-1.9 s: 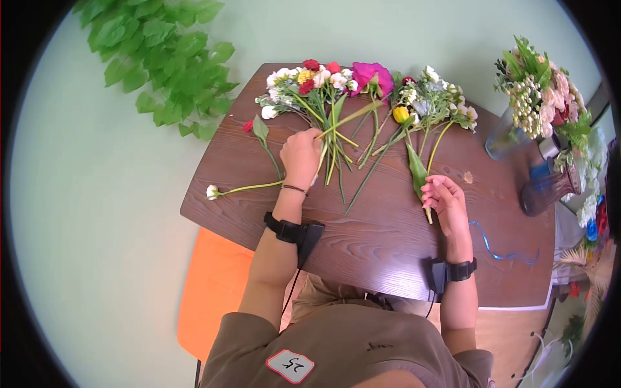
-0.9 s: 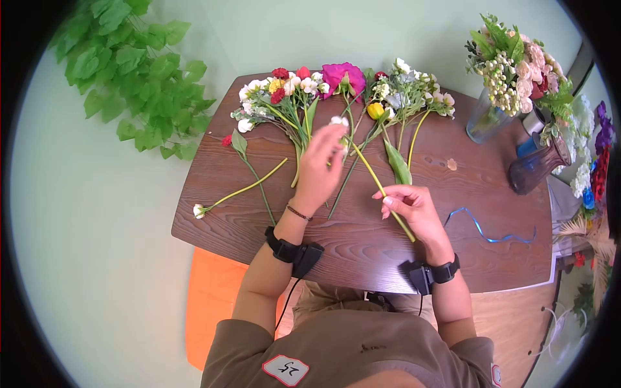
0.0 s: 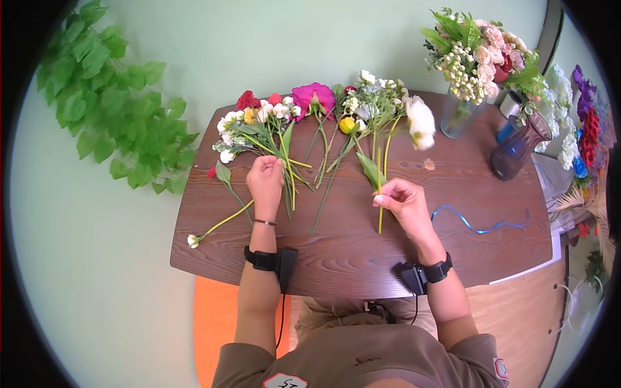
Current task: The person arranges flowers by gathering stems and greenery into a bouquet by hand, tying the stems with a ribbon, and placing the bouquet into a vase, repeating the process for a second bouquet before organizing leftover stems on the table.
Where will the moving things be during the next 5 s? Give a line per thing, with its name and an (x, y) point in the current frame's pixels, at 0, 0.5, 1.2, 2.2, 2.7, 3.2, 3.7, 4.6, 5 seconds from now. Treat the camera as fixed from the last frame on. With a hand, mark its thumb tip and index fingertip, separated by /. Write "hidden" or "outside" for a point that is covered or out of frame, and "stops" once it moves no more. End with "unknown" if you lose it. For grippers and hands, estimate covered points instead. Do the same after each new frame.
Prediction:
mixed bouquet begun with a white flower stem: (396, 150) (399, 192) (396, 164) (358, 145) (367, 139) (383, 140) (409, 139) (362, 142) (352, 120)
red carnation stem: (257, 131) (328, 141) (368, 139) (336, 128) (340, 127) (361, 116) (401, 115) (344, 105) (343, 89)
bunch of red, yellow and white flowers: (254, 131) (254, 131) (254, 131) (254, 131) (249, 138) (239, 119) (312, 120) (343, 156) (364, 119)
left hand: (280, 162)/(278, 162) (343, 192)/(342, 186) (358, 203)/(358, 200) (287, 164)/(280, 149) (268, 159)/(258, 153) (276, 156)/(276, 144) (330, 179)/(334, 165) (358, 197)/(364, 178) (361, 188)/(367, 167)
right hand: (375, 199)/(378, 195) (374, 196)/(376, 197) (363, 205)/(363, 204) (374, 202)/(369, 189) (378, 198)/(372, 193) (381, 194)/(377, 189) (380, 195)/(376, 187) (371, 202)/(368, 190) (366, 196)/(362, 178)

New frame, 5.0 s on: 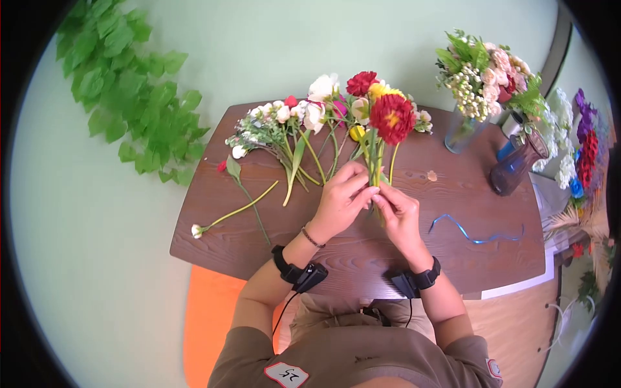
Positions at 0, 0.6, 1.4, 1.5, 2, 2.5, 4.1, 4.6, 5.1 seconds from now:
mixed bouquet begun with a white flower stem: (369, 126) (396, 123) (393, 131) (393, 131) (395, 129) (398, 129) (370, 159) (359, 158) (368, 151)
red carnation stem: (364, 97) (387, 90) (381, 96) (381, 96) (382, 96) (387, 96) hidden hidden hidden
bunch of red, yellow and white flowers: (378, 126) (407, 122) (402, 126) (402, 126) (403, 124) (407, 127) hidden hidden hidden
white ranunculus spray with greenery: (262, 131) (259, 133) (263, 125) (262, 119) (237, 113) (251, 138) (334, 176) (320, 179) (359, 165)
red tulip with long leaves: (296, 150) (296, 150) (296, 150) (295, 143) (290, 150) (272, 142) (301, 179) stops
left hand: (372, 189)/(379, 169) (287, 152)/(282, 150) (283, 153)/(281, 153) (283, 149)/(280, 149) (286, 144)/(280, 135) (288, 143)/(290, 142) (333, 189)/(346, 180) (360, 199)/(361, 200) (362, 202)/(360, 197)
right hand: (375, 197)/(374, 180) (388, 184)/(384, 175) (385, 194)/(382, 182) (385, 194)/(382, 182) (387, 192)/(383, 182) (387, 192)/(384, 182) (379, 201)/(383, 188) stops

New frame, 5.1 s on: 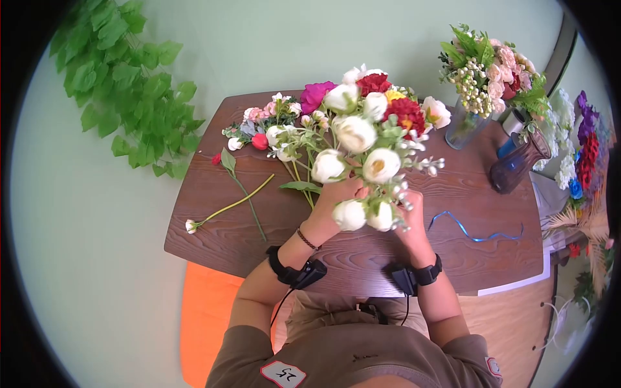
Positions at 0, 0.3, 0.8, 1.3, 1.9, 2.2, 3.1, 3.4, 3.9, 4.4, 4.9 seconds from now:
mixed bouquet begun with a white flower stem: (369, 145) (379, 137) (385, 140) (383, 125) (413, 119) (420, 121) (439, 124) (439, 124) (435, 124) (431, 125) (420, 127)
white ranunculus spray with greenery: (359, 160) (377, 137) (382, 136) (356, 116) (412, 105) (419, 111) (444, 115) (443, 115) (439, 115) (433, 113) (418, 122)
pink flower bunch with grey leaves: (258, 123) (258, 123) (258, 123) (258, 123) (263, 122) (253, 81) (245, 73) (258, 68) (241, 67) (273, 84) (311, 85)
red tulip with long leaves: (296, 173) (296, 173) (296, 173) (296, 173) (296, 173) (322, 164) (329, 173) (321, 172) (310, 169) (348, 154) (410, 146)
pale peony stem: (286, 143) (286, 143) (286, 143) (286, 143) (286, 143) (307, 196) (303, 214) (300, 212) (294, 207) (302, 200) (338, 219)
left hand: (361, 198)/(359, 193) (377, 191)/(360, 197) (377, 195)/(370, 198) (325, 151)/(328, 153) (290, 150)/(286, 154) (278, 137)/(274, 141) (267, 133)/(259, 135) (249, 135)/(241, 137) (246, 134)/(239, 136) (285, 134)/(287, 121) (346, 152)/(344, 136)
right hand: (377, 196)/(377, 185) (371, 200)/(366, 195) (367, 212)/(359, 209) (380, 199)/(374, 199) (400, 193)/(389, 194) (394, 193)/(386, 199) (400, 181)/(391, 178) (398, 182)/(391, 179) (398, 181)/(390, 179) (394, 182)/(387, 180) (392, 189)/(384, 182)

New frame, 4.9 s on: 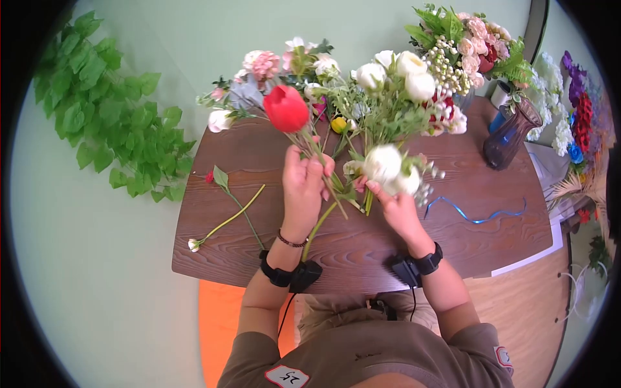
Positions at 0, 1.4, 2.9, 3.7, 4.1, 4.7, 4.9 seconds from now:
mixed bouquet begun with a white flower stem: (393, 116) (342, 122) (406, 105) (366, 118) (377, 113) (353, 124) (351, 124)
white ranunculus spray with greenery: (391, 112) (295, 119) (388, 77) (337, 96) (350, 91) hidden hidden
pink flower bunch with grey leaves: (272, 97) (247, 120) (295, 131) (233, 148) (198, 161) (245, 144) (238, 143)
red tulip with long leaves: (310, 150) (333, 141) (369, 134) (350, 147) (363, 142) (344, 152) (341, 152)
pale peony stem: (320, 221) (337, 254) (356, 199) (316, 182) (260, 153) (318, 159) (322, 157)
left hand: (317, 155)/(315, 139) (328, 156)/(335, 157) (359, 192)/(347, 178) (310, 163)/(296, 159) (261, 154)/(249, 154) (318, 167)/(306, 158) (323, 167)/(309, 160)
right hand: (374, 184)/(365, 178) (352, 194)/(339, 177) (382, 173)/(384, 147) (367, 191)/(362, 163) (371, 186)/(366, 160) (354, 201)/(347, 173) (355, 205)/(345, 179)

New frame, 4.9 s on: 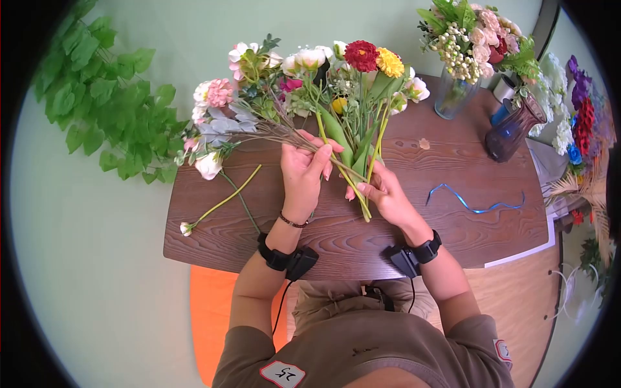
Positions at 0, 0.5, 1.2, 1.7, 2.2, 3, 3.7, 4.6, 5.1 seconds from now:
mixed bouquet begun with a white flower stem: (357, 102) (375, 95) (380, 100) (369, 111) (404, 98) (364, 117) (358, 97) (362, 81) (369, 133)
pink flower bunch with grey leaves: (238, 114) (211, 117) (298, 122) (316, 127) (315, 136) (317, 147) (318, 119) (290, 101) (290, 135)
red tulip with long leaves: (344, 131) (362, 124) (366, 124) (364, 27) (396, 102) (346, 30) (349, 15) (397, 10) (479, 99)
pale peony stem: (325, 136) (346, 119) hidden hidden hidden hidden hidden hidden hidden
left hand: (327, 146)/(312, 138) (304, 139)/(291, 135) (355, 169)/(349, 151) (358, 183)/(360, 171) (355, 173)/(359, 167) (349, 187)/(357, 177) (366, 176)/(364, 159) (371, 134)/(375, 116) (325, 177)/(318, 159)
right hand: (358, 187)/(349, 160) (371, 169)/(366, 145) (371, 172)/(369, 149) (373, 175)/(369, 154) (388, 161)/(391, 137) (369, 184)/(364, 158) (362, 181)/(360, 141) (367, 162)/(373, 126) (377, 169)/(370, 155)

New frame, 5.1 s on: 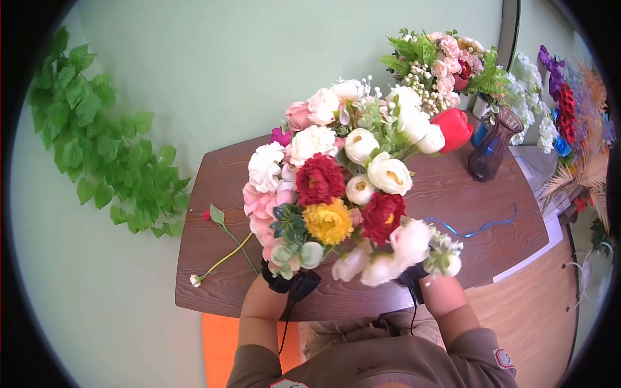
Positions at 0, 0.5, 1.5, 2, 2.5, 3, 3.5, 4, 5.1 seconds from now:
mixed bouquet begun with a white flower stem: (351, 184) (349, 148) (398, 120) (391, 131) (398, 126) (367, 138) (398, 120) (404, 126) (406, 121)
pink flower bunch with grey leaves: (281, 194) (280, 170) (328, 103) (326, 108) (334, 98) hidden hidden hidden hidden
red tulip with long leaves: (448, 131) (394, 73) (459, 91) (472, 100) (458, 103) (436, 98) (460, 104) (484, 111) (482, 116)
pale peony stem with several blooms: hidden hidden (283, 198) (271, 192) (293, 151) (313, 165) (348, 135) (350, 129) (352, 123)
small red flower with long stem and leaf: hidden hidden (318, 203) (318, 203) (318, 203) (318, 203) (318, 203) (318, 203) (255, 124)
left hand: (318, 228)/(309, 213) (348, 204)/(354, 197) (287, 198)/(278, 204) (275, 190)/(273, 196) (320, 184)/(320, 181) (344, 191)/(344, 183) (342, 186)/(339, 185) (308, 179)/(300, 175) (310, 163)/(313, 165)
right hand: (360, 216)/(352, 205) (352, 206)/(346, 195) (372, 189)/(368, 180) (373, 189)/(372, 176) (369, 189)/(365, 182) (359, 200)/(355, 187) (372, 188)/(370, 187) (377, 186)/(377, 182) (379, 184)/(377, 178)

